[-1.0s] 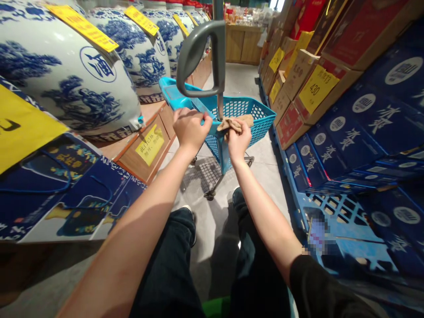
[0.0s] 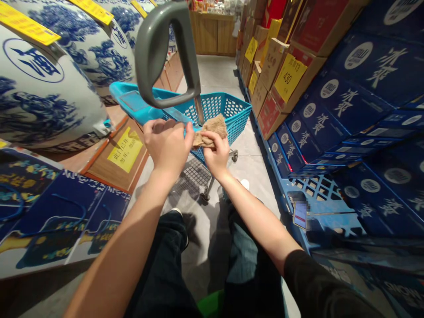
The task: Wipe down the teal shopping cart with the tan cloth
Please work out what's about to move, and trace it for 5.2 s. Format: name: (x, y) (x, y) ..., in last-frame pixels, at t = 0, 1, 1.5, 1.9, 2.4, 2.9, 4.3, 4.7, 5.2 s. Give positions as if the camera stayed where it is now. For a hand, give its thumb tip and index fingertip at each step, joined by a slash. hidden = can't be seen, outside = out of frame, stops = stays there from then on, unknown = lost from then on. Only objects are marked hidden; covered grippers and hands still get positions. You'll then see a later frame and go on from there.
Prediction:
teal shopping cart: (197, 122) (197, 128) (196, 128) (192, 127) stops
tan cloth: (211, 131) (236, 130) (252, 121) (254, 108) (245, 101) (242, 104) (248, 109) (252, 113) (237, 110)
left hand: (190, 124)/(191, 133) (208, 127)/(200, 126) (171, 120)/(163, 121) (179, 126)/(169, 123) (181, 125)/(172, 120) (183, 126)/(174, 121) (189, 126)/(178, 121) stops
right hand: (206, 146)/(199, 135) (225, 147)/(220, 136) (243, 137)/(240, 124) (240, 128)/(235, 113) (234, 119)/(225, 105) (237, 123)/(229, 110) (241, 131)/(232, 114) (241, 133)/(233, 116) (232, 127)/(223, 112)

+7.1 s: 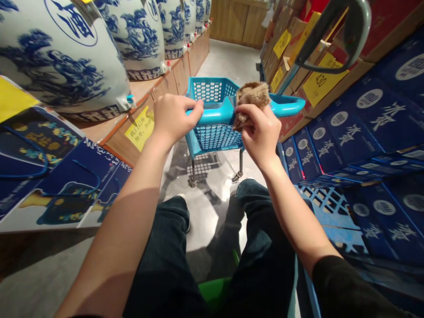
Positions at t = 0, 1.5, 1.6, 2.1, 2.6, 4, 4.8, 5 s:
teal shopping cart: (217, 120) (222, 120) (219, 120) (218, 119) (219, 119) (231, 114) (230, 130) (230, 131)
tan cloth: (251, 101) (247, 100) (236, 104) (238, 107) (252, 106) (272, 117) (267, 131) (262, 136)
left hand: (201, 102)/(196, 118) (218, 121)/(211, 113) (215, 121)/(208, 115) (190, 112)/(193, 119) (180, 109)/(186, 122) (225, 146)/(235, 136) (213, 138)/(215, 138) (219, 142)/(221, 141)
right hand: (249, 125)/(236, 111) (241, 123)/(228, 112) (236, 126)/(220, 116) (239, 132)/(225, 118) (246, 130)/(233, 117) (263, 130)/(255, 124) (264, 138)/(254, 134) (260, 137)/(259, 139)

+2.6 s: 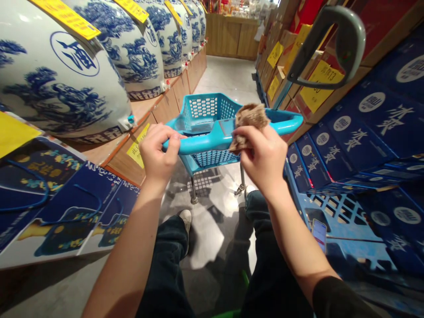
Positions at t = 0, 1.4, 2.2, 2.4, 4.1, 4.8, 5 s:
teal shopping cart: (217, 137) (229, 134) (230, 144) (230, 145) (235, 180) stops
tan cloth: (250, 123) (272, 132) (268, 147) (263, 150) (250, 121) (248, 125) (243, 127)
left hand: (176, 133)/(183, 143) (225, 167)/(235, 156) (213, 154)/(215, 153) (219, 157)/(221, 156) (190, 155)/(192, 146) (184, 153)/(189, 149) (184, 154)/(189, 150)
right hand: (246, 147)/(231, 135) (264, 146)/(255, 139) (266, 154)/(254, 150) (262, 151)/(260, 153) (249, 119)/(251, 116) (250, 121)/(247, 118) (241, 121)/(238, 120)

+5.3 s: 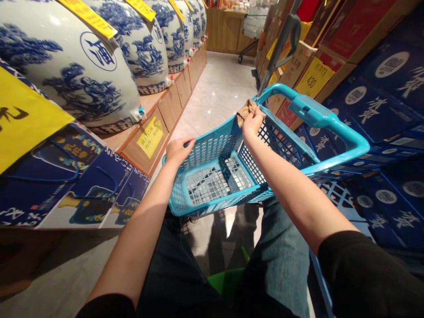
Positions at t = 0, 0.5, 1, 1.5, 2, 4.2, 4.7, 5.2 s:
tan cloth: (246, 112) (245, 106) (244, 106) (241, 121) (239, 125) hidden (221, 131) (219, 131)
right hand: (248, 114)/(249, 105) (232, 115)/(240, 106) (231, 121)/(237, 111) (235, 118)/(234, 120) (230, 122)/(233, 121) unknown

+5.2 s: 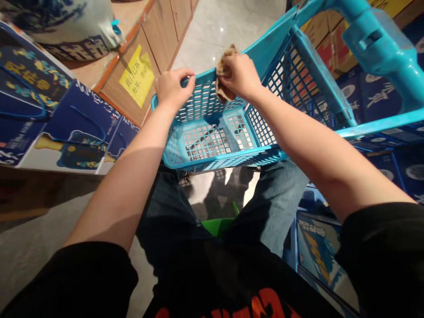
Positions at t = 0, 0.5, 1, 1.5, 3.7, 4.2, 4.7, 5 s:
teal shopping cart: (240, 122) (235, 119) stops
tan cloth: (225, 74) (246, 71) (255, 79) (243, 89) hidden hidden (267, 65) (238, 91)
left hand: (195, 77)/(195, 75) (192, 75)/(191, 73) (188, 81)/(193, 77) (188, 78)/(192, 75) stops
right hand: (222, 79)/(221, 76) (249, 66)/(250, 59) (253, 78)/(253, 76) (239, 84)/(242, 82) unknown

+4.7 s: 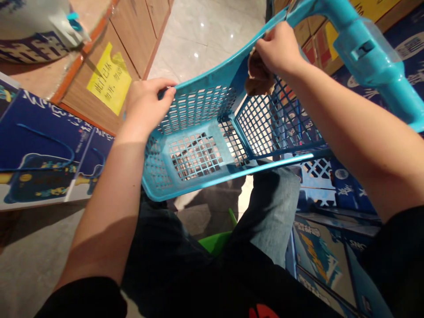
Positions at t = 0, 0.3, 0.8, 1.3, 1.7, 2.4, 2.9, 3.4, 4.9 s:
tan cloth: (259, 72) (229, 100) (232, 94) (228, 98) (223, 102) (221, 94) (220, 99) (210, 102) (215, 101)
right hand: (260, 49)/(258, 50) (228, 96)/(229, 96) (226, 94)/(227, 93) (226, 96)/(225, 97) (220, 94)/(222, 96) (216, 84)/(212, 88) (218, 95)/(216, 93) (214, 107)/(208, 101) (220, 100)/(215, 99)

